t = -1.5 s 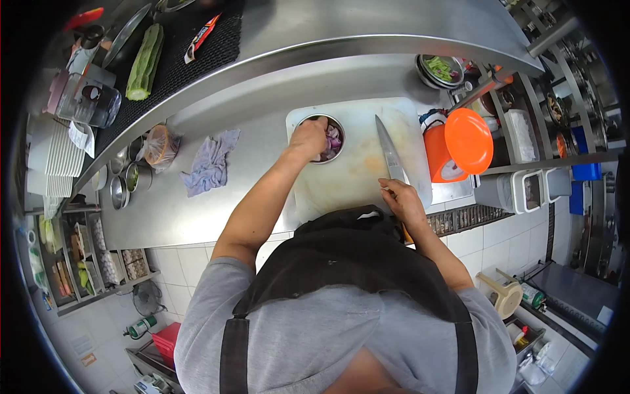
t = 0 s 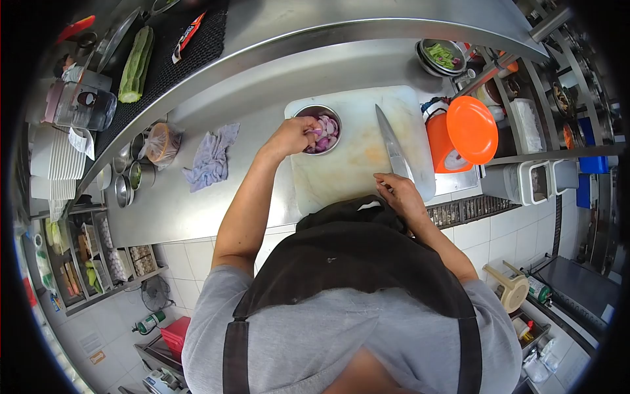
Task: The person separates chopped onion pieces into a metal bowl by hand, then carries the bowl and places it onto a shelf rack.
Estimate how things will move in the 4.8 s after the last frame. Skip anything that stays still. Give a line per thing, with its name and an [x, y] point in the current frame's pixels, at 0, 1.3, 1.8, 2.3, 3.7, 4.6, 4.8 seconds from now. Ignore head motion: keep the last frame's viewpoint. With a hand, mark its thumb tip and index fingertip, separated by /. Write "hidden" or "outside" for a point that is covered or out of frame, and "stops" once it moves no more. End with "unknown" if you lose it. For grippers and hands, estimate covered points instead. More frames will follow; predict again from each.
left hand: [312, 137]/[319, 129] [319, 127]/[326, 116] [301, 117]/[308, 110] [308, 134]/[316, 132] [319, 138]/[318, 121] [342, 143]/[346, 134] [341, 141]/[343, 134]
right hand: [380, 187]/[377, 175] [339, 133]/[337, 122] [369, 164]/[367, 152] [373, 175]/[372, 163] [361, 185]/[360, 171] [359, 154]/[348, 147] [360, 156]/[350, 149]

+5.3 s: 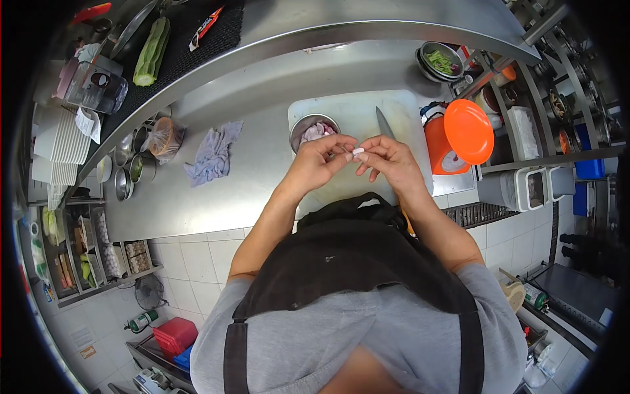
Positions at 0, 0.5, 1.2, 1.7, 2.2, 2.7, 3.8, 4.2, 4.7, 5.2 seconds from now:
red onion piece: [357, 151] [359, 157] [299, 178] [322, 171] [350, 163] [326, 142] hidden hidden hidden hidden
red onion piece: hidden hidden hidden hidden hidden hidden hidden [312, 121] [313, 128] [333, 132]
left hand: [348, 155]/[350, 144] [357, 159]/[361, 150] [303, 183]/[298, 169] [323, 175]/[321, 170] [349, 169]/[346, 160] [323, 150]/[324, 139] [321, 138]/[317, 120] [316, 131]/[314, 125] [317, 136]/[316, 124] [332, 141]/[330, 135]
right hand: [364, 153]/[358, 148] [364, 159]/[356, 156] [376, 179]/[373, 176] [359, 174]/[357, 170] [355, 162]/[351, 155] [349, 167]/[343, 135] [368, 181]/[365, 171] [367, 180]/[363, 170] [365, 179]/[362, 170] [342, 141]/[343, 134]

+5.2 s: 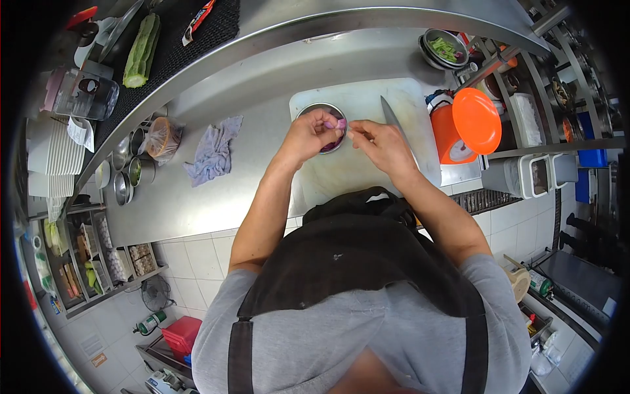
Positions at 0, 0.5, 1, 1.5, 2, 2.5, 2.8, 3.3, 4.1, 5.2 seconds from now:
red onion piece: [340, 124] [347, 128] [342, 131] [342, 126] [339, 117] [330, 112] [330, 117] [338, 122] [330, 123] hidden
left hand: [339, 134]/[337, 128] [345, 135]/[342, 133] [337, 131]/[340, 124] [334, 124]/[340, 112] [334, 121]/[337, 114] [331, 116]/[327, 103] [329, 124]/[328, 112] [336, 128]/[332, 117] [319, 121]/[318, 118] [301, 101]/[301, 100]
right hand: [351, 134]/[351, 126] [352, 131]/[352, 121] [350, 133]/[347, 123] [350, 124]/[344, 121] [346, 114]/[342, 113] [341, 113]/[340, 107] [340, 123]/[340, 118] [342, 127]/[340, 115] [337, 129]/[336, 118] [340, 125]/[329, 113]

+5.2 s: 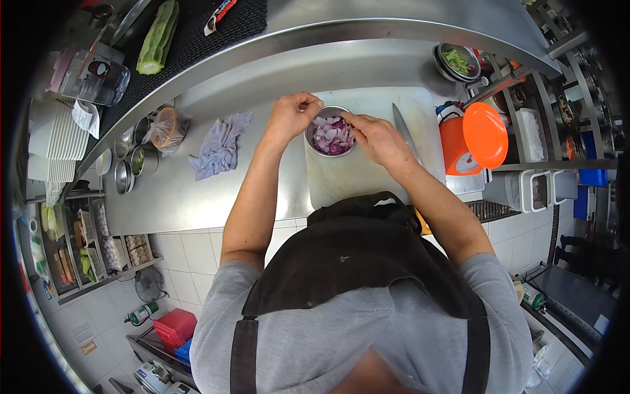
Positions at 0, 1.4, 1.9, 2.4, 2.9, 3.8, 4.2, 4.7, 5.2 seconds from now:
red onion piece: hidden hidden hidden hidden [343, 134] [363, 139] [353, 139] hidden hidden
left hand: [317, 103]/[316, 102] [326, 120]/[326, 111] [331, 134]/[328, 130] [324, 139]/[322, 135] [350, 143]/[345, 136] [369, 147]/[364, 138] [338, 137]/[337, 131] [313, 175]/[309, 167] [293, 158]/[294, 152]
right hand: [354, 130]/[344, 118] [386, 176]/[383, 167] [384, 179]/[380, 170] [386, 181]/[383, 172] [376, 152]/[373, 144] [372, 139]/[368, 130] [362, 136]/[361, 128] [387, 145]/[384, 138] [392, 169]/[391, 163]

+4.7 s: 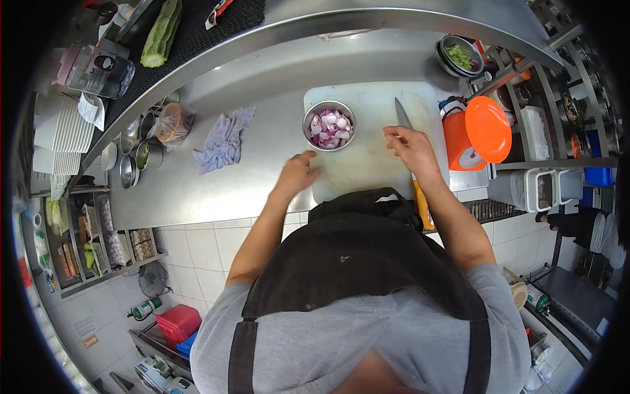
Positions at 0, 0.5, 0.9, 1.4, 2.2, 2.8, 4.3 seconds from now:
small metal bowl of chopped onion: [330, 126] [330, 126] [330, 126] [330, 126] [330, 126] [330, 126] [368, 142]
red onion piece: hidden hidden hidden [355, 122] [371, 134] hidden hidden
left hand: [315, 168]/[311, 160] [295, 152]/[296, 145] [347, 126]/[342, 119] [353, 131]/[349, 125] [368, 138]/[369, 131] [314, 122]/[310, 118] [347, 142]/[343, 116]
right hand: [388, 138]/[385, 131] [394, 162]/[393, 156] [398, 165]/[396, 159] [382, 152]/[380, 142] [377, 139]/[375, 126] [367, 122]/[359, 111] [389, 152]/[397, 154]

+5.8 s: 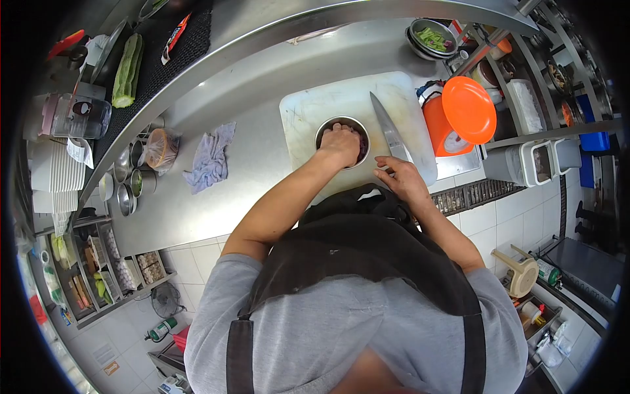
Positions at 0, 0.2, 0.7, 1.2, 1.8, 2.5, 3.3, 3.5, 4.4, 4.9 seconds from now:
left hand: [352, 149]/[351, 140] [352, 141]/[351, 133] [343, 138]/[343, 129] [350, 142]/[348, 139] [352, 142]/[350, 136] [350, 144]/[355, 138] [354, 146]/[359, 139] [332, 135]/[334, 130] [345, 155]/[347, 147] [335, 133]/[341, 125]
right hand: [377, 172]/[379, 160] [378, 172]/[380, 159] [378, 174]/[381, 162] [382, 175]/[385, 163] [381, 163]/[381, 153] [366, 147]/[359, 144] [361, 139]/[359, 137] [361, 137]/[360, 128] [366, 165]/[357, 156] [365, 167]/[358, 157]

